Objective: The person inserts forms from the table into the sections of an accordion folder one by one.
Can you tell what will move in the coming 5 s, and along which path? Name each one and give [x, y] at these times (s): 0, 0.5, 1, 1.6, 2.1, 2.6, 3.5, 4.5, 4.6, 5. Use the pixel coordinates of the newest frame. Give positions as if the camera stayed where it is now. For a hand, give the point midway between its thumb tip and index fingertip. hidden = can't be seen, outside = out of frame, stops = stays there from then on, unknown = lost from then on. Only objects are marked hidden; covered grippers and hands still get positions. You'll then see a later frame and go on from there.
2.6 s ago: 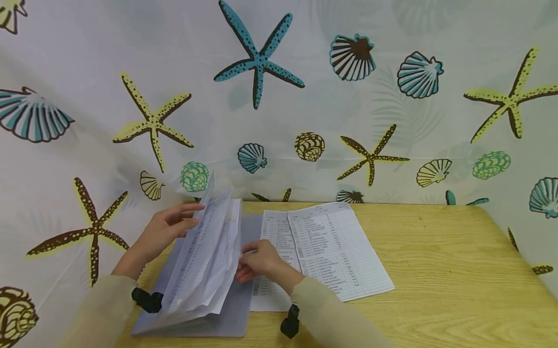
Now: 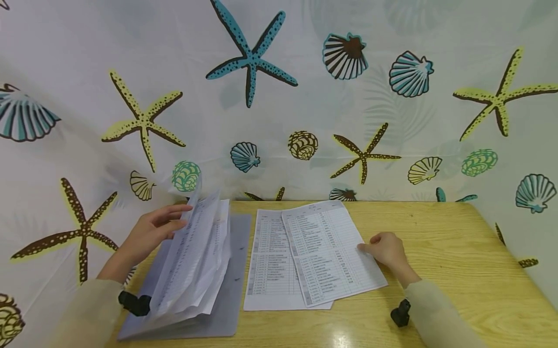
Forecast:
white printed form: [330, 250] [332, 250] [331, 246] [332, 254] [328, 260] [319, 249] [295, 251] [277, 253] [275, 254] [268, 254]
right hand: [342, 239] [341, 242] [342, 242] [342, 239] [337, 242] [328, 237] [309, 234] [292, 233] [291, 233] [284, 235]

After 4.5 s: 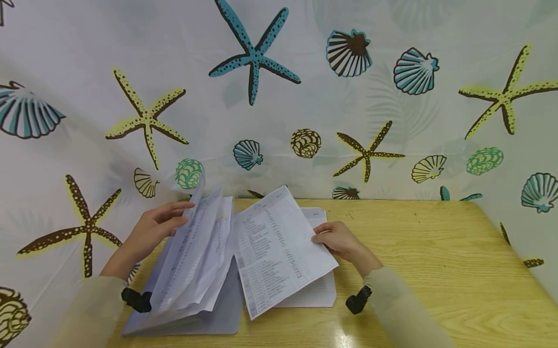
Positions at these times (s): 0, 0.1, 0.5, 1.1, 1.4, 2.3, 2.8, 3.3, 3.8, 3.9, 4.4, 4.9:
white printed form: [279, 251] [277, 252] [271, 252] [258, 255] [254, 256] [248, 257] [242, 257] [241, 260] stops
right hand: [294, 231] [293, 231] [286, 233] [276, 238] [271, 241] [268, 243] [261, 243] [256, 246] [252, 247] [251, 247] [249, 248] [244, 249]

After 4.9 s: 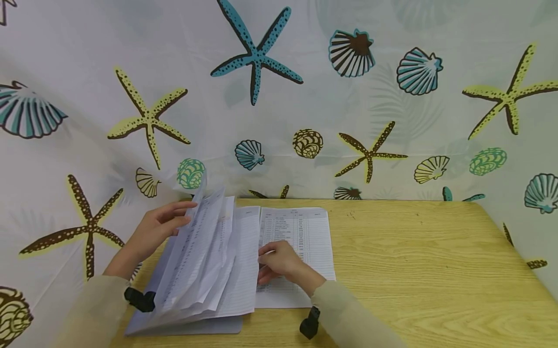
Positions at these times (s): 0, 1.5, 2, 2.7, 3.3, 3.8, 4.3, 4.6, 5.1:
right hand: [245, 249] [231, 254] [229, 253] [225, 253] [234, 248] [259, 238] [286, 233] [303, 231] [314, 231]

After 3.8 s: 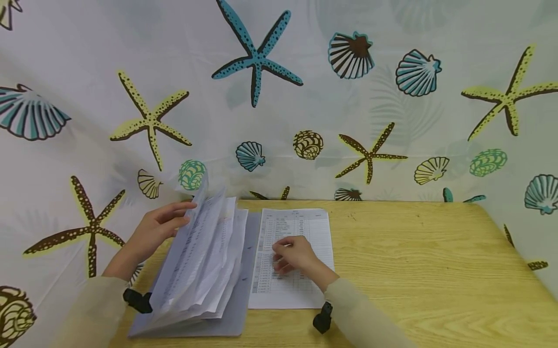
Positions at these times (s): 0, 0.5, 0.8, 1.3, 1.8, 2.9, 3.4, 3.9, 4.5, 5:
right hand: [260, 239] [287, 234] [304, 232] [314, 231] [308, 239] [312, 231] [311, 226] [309, 220] [303, 221] [301, 217]

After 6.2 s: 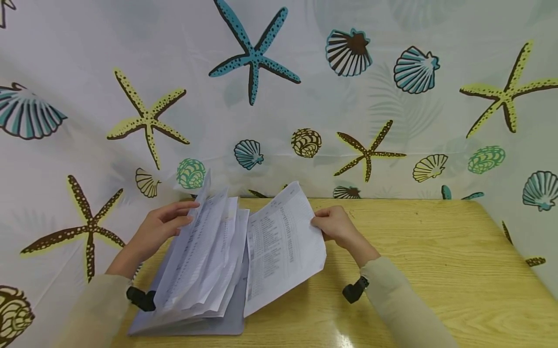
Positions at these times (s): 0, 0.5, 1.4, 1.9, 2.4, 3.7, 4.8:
white printed form: [282, 247] [277, 254] [279, 254] [275, 248] [282, 241] [271, 259] [261, 266]
right hand: [293, 216] [288, 221] [289, 220] [289, 218] [296, 214] [283, 227] [279, 239]

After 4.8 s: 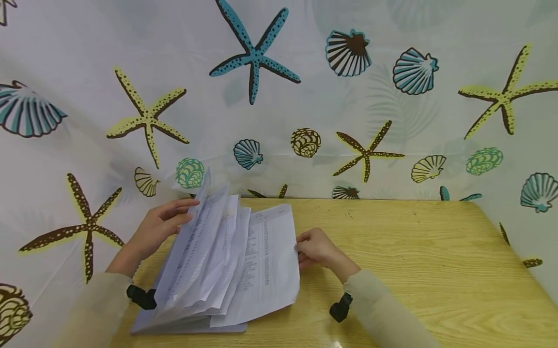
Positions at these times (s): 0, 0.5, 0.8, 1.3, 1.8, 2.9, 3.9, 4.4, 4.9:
translucent lavender accordion folder: [197, 263] [197, 262] [197, 262] [197, 263] [198, 262] [198, 264] [202, 265] [202, 266] [207, 269]
white printed form: [259, 266] [256, 260] [252, 263] [247, 265] [248, 267] stops
left hand: [189, 204] [188, 204] [188, 204] [188, 204] [189, 204] [188, 205] [189, 206] [189, 206] [202, 211]
right hand: [278, 239] [275, 236] [269, 242] [262, 245] [257, 246] [245, 246] [239, 248] [237, 250] [252, 243]

